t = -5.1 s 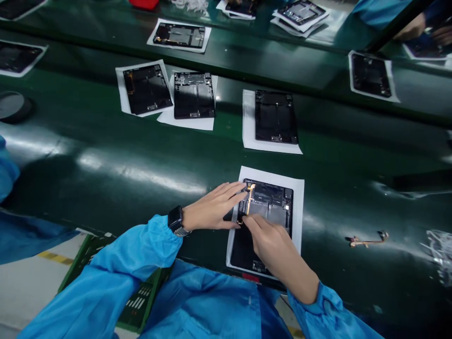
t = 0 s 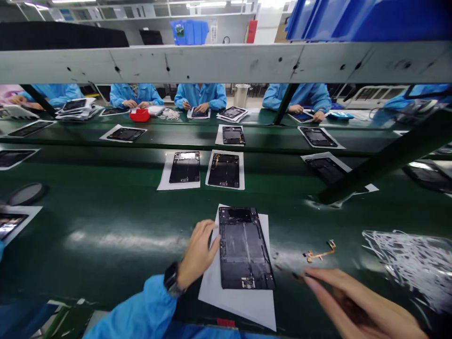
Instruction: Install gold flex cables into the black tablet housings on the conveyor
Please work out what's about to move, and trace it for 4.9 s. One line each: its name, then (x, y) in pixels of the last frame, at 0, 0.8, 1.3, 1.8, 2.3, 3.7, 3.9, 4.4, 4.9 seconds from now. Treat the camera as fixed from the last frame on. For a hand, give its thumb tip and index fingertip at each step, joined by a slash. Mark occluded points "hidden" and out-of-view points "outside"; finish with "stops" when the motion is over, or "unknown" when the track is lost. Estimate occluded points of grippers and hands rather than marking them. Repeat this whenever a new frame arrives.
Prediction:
black tablet housing on white sheet: (244, 248) (239, 262) stops
gold flex cable: hidden (250, 260) (226, 228) (224, 225) (226, 229) (227, 230) (228, 230) (227, 226) (224, 231)
left hand: (216, 235)/(219, 225) (230, 216)/(235, 213) (218, 243)/(223, 239) (220, 243)/(227, 232) (223, 243)/(225, 243) (224, 248)/(228, 247) (224, 250)/(228, 247) (223, 256)/(228, 244) (217, 257)/(222, 234)

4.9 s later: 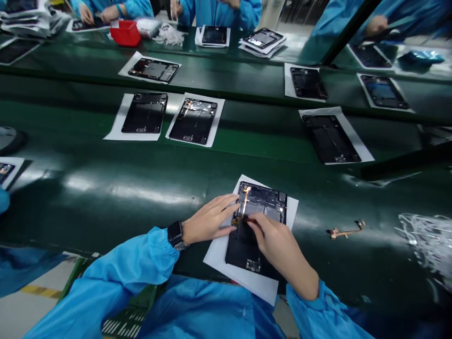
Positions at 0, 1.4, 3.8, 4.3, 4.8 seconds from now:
black tablet housing on white sheet: (145, 113) (145, 113) (163, 67) (311, 164) (263, 219)
gold flex cable: (245, 202) (241, 202) (184, 95) stops
gold flex cable: (346, 232) (346, 232) (333, 231) (360, 259) (310, 228)
left hand: (235, 227)/(244, 206) (235, 232)/(241, 209) (138, 37)/(143, 19) (288, 170)/(273, 148) (238, 241)/(231, 216)
right hand: (253, 223)/(250, 222) (243, 221)/(239, 222) (346, 236)/(349, 234) (414, 295)/(435, 283) unknown

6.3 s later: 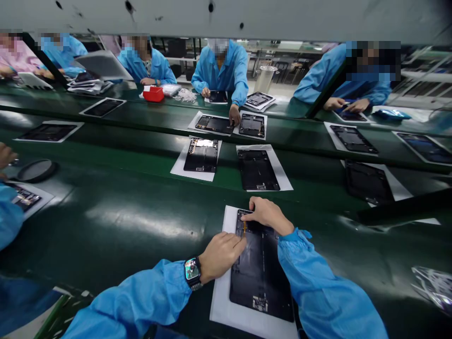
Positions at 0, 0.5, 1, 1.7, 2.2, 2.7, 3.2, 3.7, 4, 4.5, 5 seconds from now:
gold flex cable: (244, 229) (244, 228) (244, 229) (244, 228) (245, 226) (245, 232) (243, 230) (243, 230) (244, 230) (244, 229) (228, 153)
left hand: (242, 247)/(246, 242) (242, 247)/(246, 245) (244, 249)/(248, 246) (244, 249)/(248, 246) (244, 257)/(247, 245) (232, 266)/(241, 255) (230, 270)/(237, 258) (229, 269)/(236, 259) (230, 269)/(236, 259) (229, 268)/(237, 258) (235, 261)/(241, 251)
right hand: (244, 217)/(252, 210) (243, 215)/(248, 209) (244, 216)/(251, 210) (245, 216)/(253, 211) (266, 212)/(256, 212) (257, 249)/(252, 248) (244, 250)/(241, 251) (245, 250)/(241, 248) (242, 250)/(238, 249) (244, 249)/(243, 251) (264, 240)/(259, 237)

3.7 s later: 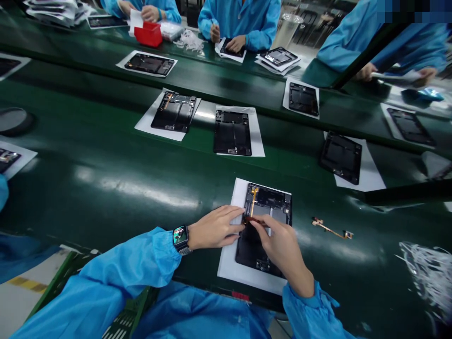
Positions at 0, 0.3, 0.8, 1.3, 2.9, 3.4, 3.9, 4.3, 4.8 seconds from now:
black tablet housing on white sheet: (233, 133) (233, 133) (233, 133) (233, 133) hidden hidden (277, 176) (272, 236) (271, 259)
gold flex cable: (253, 202) (253, 202) (253, 201) (246, 117) stops
gold flex cable: (332, 231) (332, 231) (332, 231) (332, 231) (336, 212) (349, 213) (383, 230) (437, 276) (315, 274)
left hand: (237, 237)/(244, 228) (238, 237)/(244, 228) (237, 236)/(245, 227) (246, 230)/(251, 221) unknown
right hand: (255, 221)/(250, 218) (252, 220)/(247, 219) (253, 220)/(251, 222) (277, 212)/(271, 209) (321, 218)/(313, 220) (333, 214)/(328, 214) (383, 229)/(389, 222) outside (346, 271)/(323, 262)

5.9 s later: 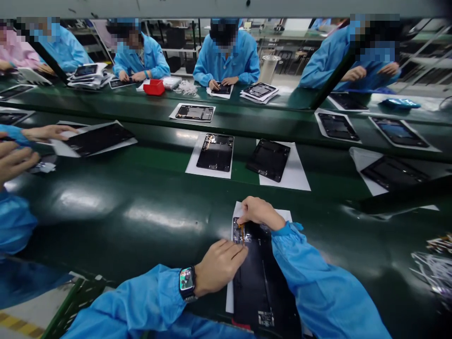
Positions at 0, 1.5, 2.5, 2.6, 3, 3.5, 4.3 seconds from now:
left hand: (242, 256)/(248, 251) (240, 255)/(246, 252) (241, 262)/(247, 257) (241, 263)/(247, 258) (243, 262)/(247, 258) (246, 266)/(247, 259) (239, 278)/(245, 261)
right hand: (238, 224)/(246, 215) (242, 225)/(244, 218) (240, 224)/(246, 215) (240, 223)/(246, 215) (241, 223)/(247, 215) (241, 224)/(246, 215) (269, 258)/(265, 255)

